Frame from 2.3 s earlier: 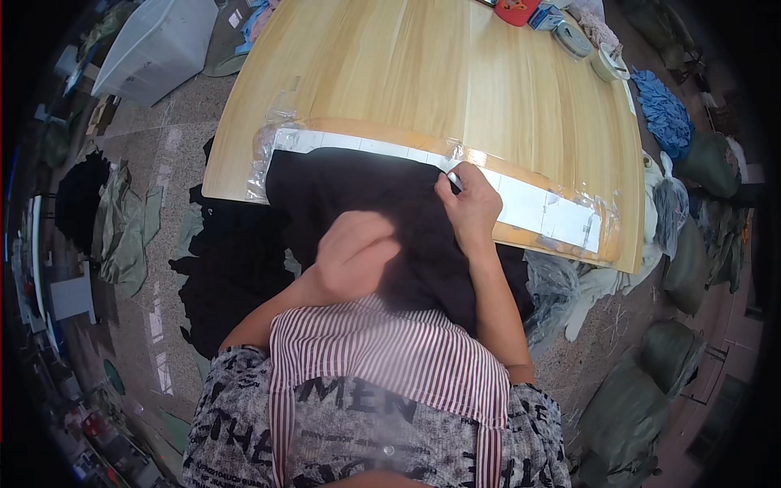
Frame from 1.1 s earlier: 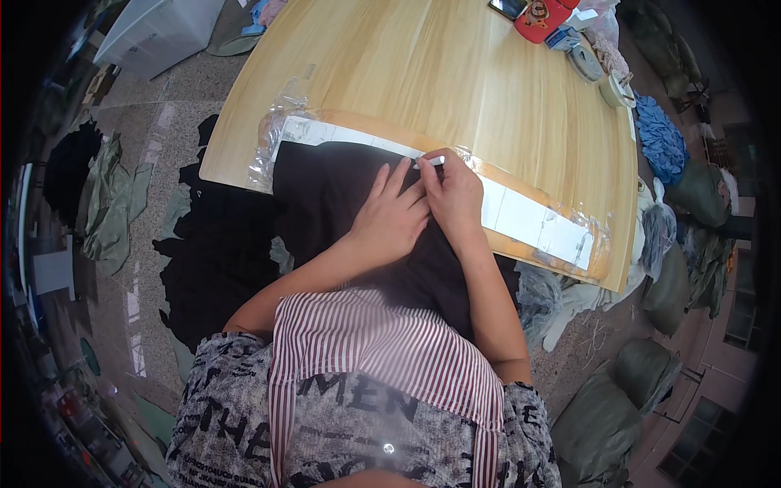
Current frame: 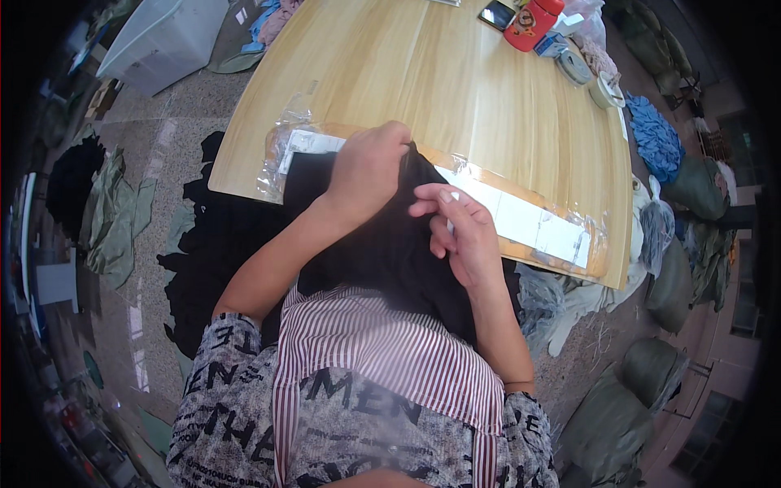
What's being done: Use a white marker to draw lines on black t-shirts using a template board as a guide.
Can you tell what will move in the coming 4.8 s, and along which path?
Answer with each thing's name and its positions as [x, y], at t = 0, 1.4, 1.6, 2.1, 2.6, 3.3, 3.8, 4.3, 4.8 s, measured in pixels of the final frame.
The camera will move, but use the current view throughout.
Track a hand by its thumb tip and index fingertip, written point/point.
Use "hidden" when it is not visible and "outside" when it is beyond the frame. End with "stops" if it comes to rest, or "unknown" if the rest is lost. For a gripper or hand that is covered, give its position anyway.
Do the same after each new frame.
white marker: [451, 212] hidden [480, 171] [450, 196] [448, 196] [449, 191] [428, 182] [388, 169] [463, 199]
black t-shirt: [384, 238] [587, 128] [493, 112] [455, 136] [459, 137] [458, 137] [454, 133] [450, 133] [456, 131]
left hand: [401, 160]/[409, 145] outside [339, 78]/[351, 76] [320, 156]/[323, 153] [308, 153]/[311, 150] [420, 231]/[426, 194] [421, 227]/[421, 194] [426, 223]/[426, 193] [424, 175]/[434, 165]
right hand: [443, 194]/[424, 200] [689, 70]/[694, 55] [475, 163]/[472, 153] [450, 198]/[441, 187] [451, 198]/[443, 189] [444, 181]/[437, 184] [421, 182]/[427, 181] [383, 174]/[386, 164] [469, 187]/[458, 195]

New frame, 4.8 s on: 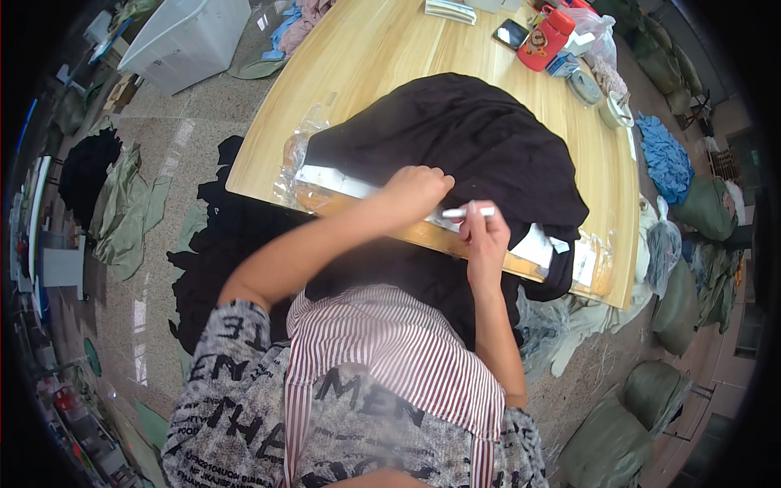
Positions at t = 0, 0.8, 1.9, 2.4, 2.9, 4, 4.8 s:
white marker: [469, 212] [505, 221] hidden [587, 258] [412, 298] [441, 276] [482, 227]
black t-shirt: hidden hidden [540, 295] [473, 295] [408, 270] [357, 272] [390, 243]
left hand: [432, 189]/[442, 179] [224, 355]/[225, 360] [389, 283]/[389, 280] [326, 271]/[330, 264] [282, 251]/[282, 245] [255, 219]/[262, 206] [337, 163]/[341, 162]
right hand: [475, 202]/[464, 209] [502, 217]/[494, 216] [737, 270]/[728, 243] [594, 258]/[562, 252] [387, 319]/[375, 293] [414, 295]/[412, 290] [475, 220]/[482, 216]

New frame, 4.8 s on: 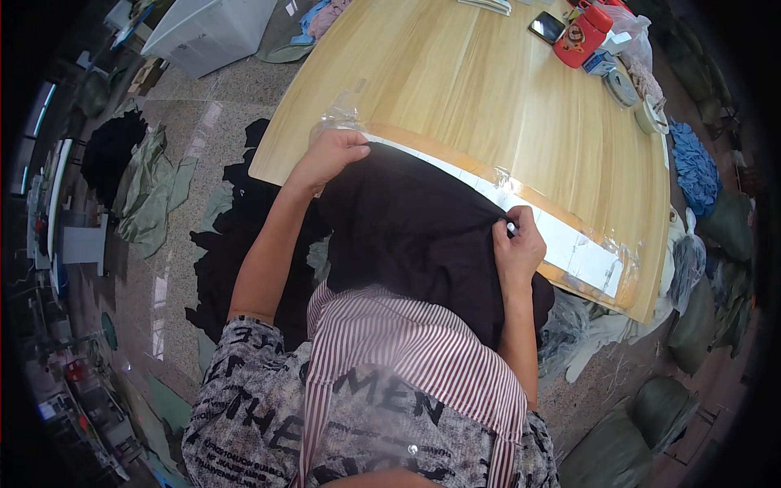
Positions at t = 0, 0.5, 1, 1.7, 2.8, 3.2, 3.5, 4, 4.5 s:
white marker: [510, 228] [502, 227] [481, 195] [442, 169] [481, 218] [484, 253] [501, 277] [585, 270] [532, 191]
black t-shirt: [415, 238] [433, 251] [419, 242] [400, 233] [413, 244] [445, 265] [443, 273] [465, 268] [544, 213]
left hand: [365, 153]/[369, 152] [449, 234]/[461, 215] [451, 240]/[465, 215] [457, 242]/[470, 214] [438, 185]/[444, 177] [421, 251]/[433, 236] [421, 254]/[440, 240] [439, 220]/[454, 201] [413, 75]/[415, 73]
right hand: [503, 220]/[510, 217] [493, 220]/[503, 215] [480, 185]/[472, 189] [434, 169]/[435, 167] [492, 195]/[474, 202] [470, 247]/[459, 249] [478, 285]/[460, 268] [559, 287]/[562, 265] [528, 181]/[528, 171]

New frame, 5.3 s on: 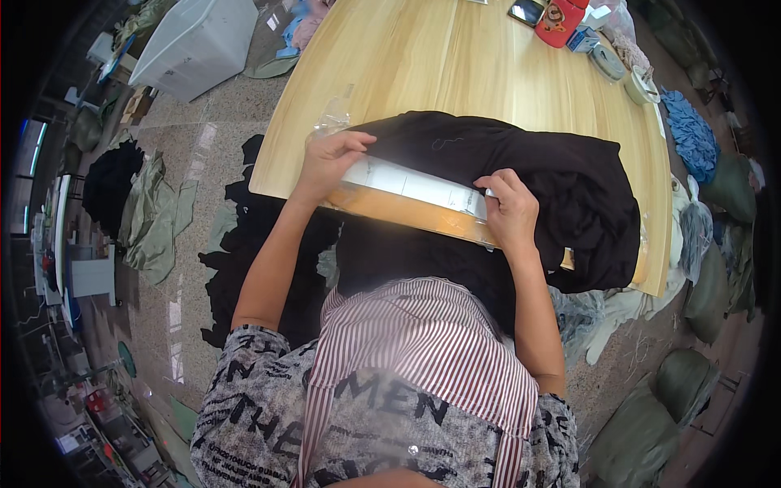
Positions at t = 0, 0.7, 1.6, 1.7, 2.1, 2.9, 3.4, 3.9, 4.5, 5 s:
white marker: [489, 193] [482, 196] [471, 187] [469, 186] [465, 169] [509, 178] [473, 83] [463, 230] [512, 236] [727, 147]
black t-shirt: [512, 171] [530, 178] [528, 182] [527, 181] [527, 180] [536, 172] [482, 27] hidden hidden hidden
black t-shirt: hidden hidden hidden hidden hidden hidden hidden hidden [429, 260] [542, 220]
left hand: [358, 155]/[363, 152] [379, 175]/[388, 167] [462, 238]/[461, 195] [463, 237]/[460, 194] [462, 232]/[462, 190] [464, 188]/[471, 158] [193, 78]/[191, 55] [298, 285]/[299, 287] [424, 316]/[441, 301] [474, 234]/[450, 222]
right hand: [492, 195]/[482, 185] [486, 197]/[478, 191] [465, 187]/[469, 182] [462, 185]/[467, 183] [457, 167]/[456, 166] [515, 171]/[501, 175] [449, 92]/[447, 89] [443, 242]/[439, 233] [483, 240]/[485, 248] [721, 132]/[712, 129]

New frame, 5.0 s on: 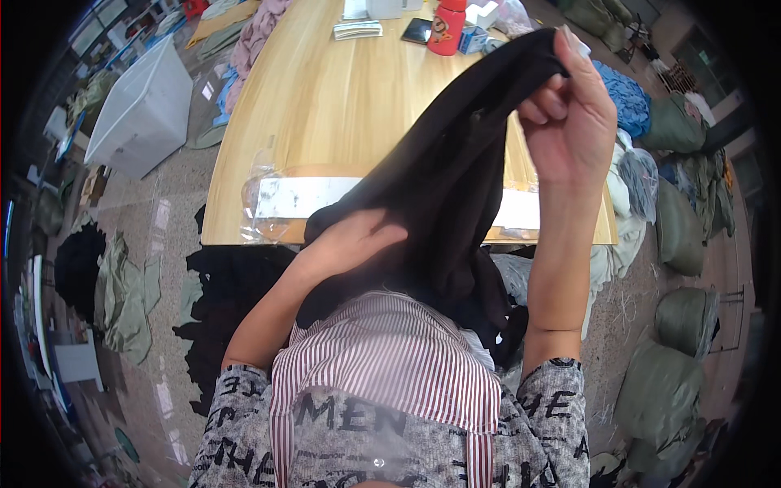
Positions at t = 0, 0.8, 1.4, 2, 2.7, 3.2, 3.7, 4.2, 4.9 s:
white marker: [578, 46] [562, 221] [379, 285] [448, 245] [437, 234] [442, 226] [440, 222] [433, 211] [420, 208]
black t-shirt: [439, 195] [428, 234] [342, 318] [365, 276] [357, 270] [356, 266] [356, 268] [354, 256] [369, 258]
left hand: [398, 235]/[377, 233] [347, 205]/[352, 188] [324, 300]/[346, 276] [309, 247]/[310, 248] [294, 251]/[296, 246] [288, 243]/[288, 237] [294, 232]/[287, 227] [290, 207]/[290, 207] [345, 219]/[344, 206]
right hand: [566, 38]/[556, 40] [533, 248]/[523, 226] [347, 303]/[339, 285] [417, 249]/[412, 240] [413, 237]/[413, 238] [418, 223]/[420, 224] [417, 221]/[419, 222] [420, 207]/[425, 206] [413, 205]/[419, 204]

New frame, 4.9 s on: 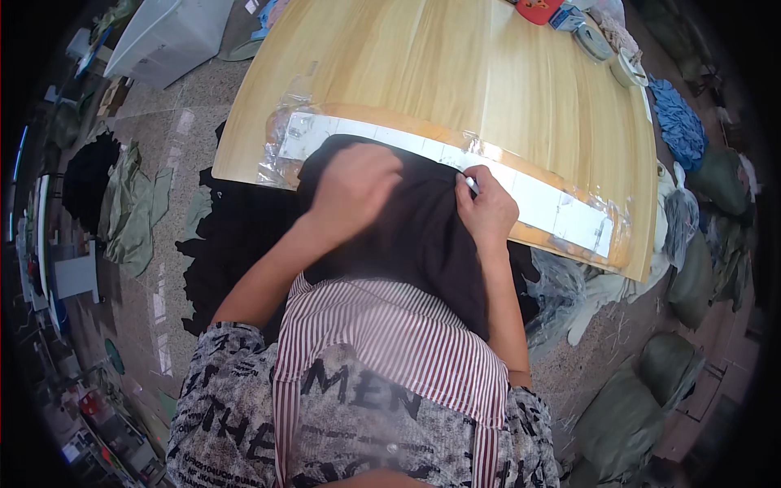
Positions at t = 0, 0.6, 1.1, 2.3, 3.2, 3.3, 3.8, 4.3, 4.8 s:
white marker: [471, 184] [454, 164] [446, 148] [447, 218] [514, 295] [577, 246] [505, 129] [460, 183] [453, 183]
black t-shirt: [403, 226] [391, 215] [381, 215] [422, 215] [431, 275] [454, 246] [518, 96] [476, 112] [481, 116]
left hand: [386, 177]/[390, 162] [430, 214]/[444, 186] [426, 212]/[445, 185] [412, 225]/[417, 219] [351, 295]/[372, 281] [427, 195]/[453, 175] [351, 52]/[361, 46] [324, 139]/[329, 132] [318, 150]/[329, 141]
right hand: [465, 179]/[471, 179] [449, 156]/[445, 162] [435, 150]/[440, 152] [431, 212]/[420, 226] [499, 295]/[497, 271] [566, 247]/[562, 226] [501, 125]/[500, 118] [462, 186]/[452, 174] [456, 184]/[450, 173]

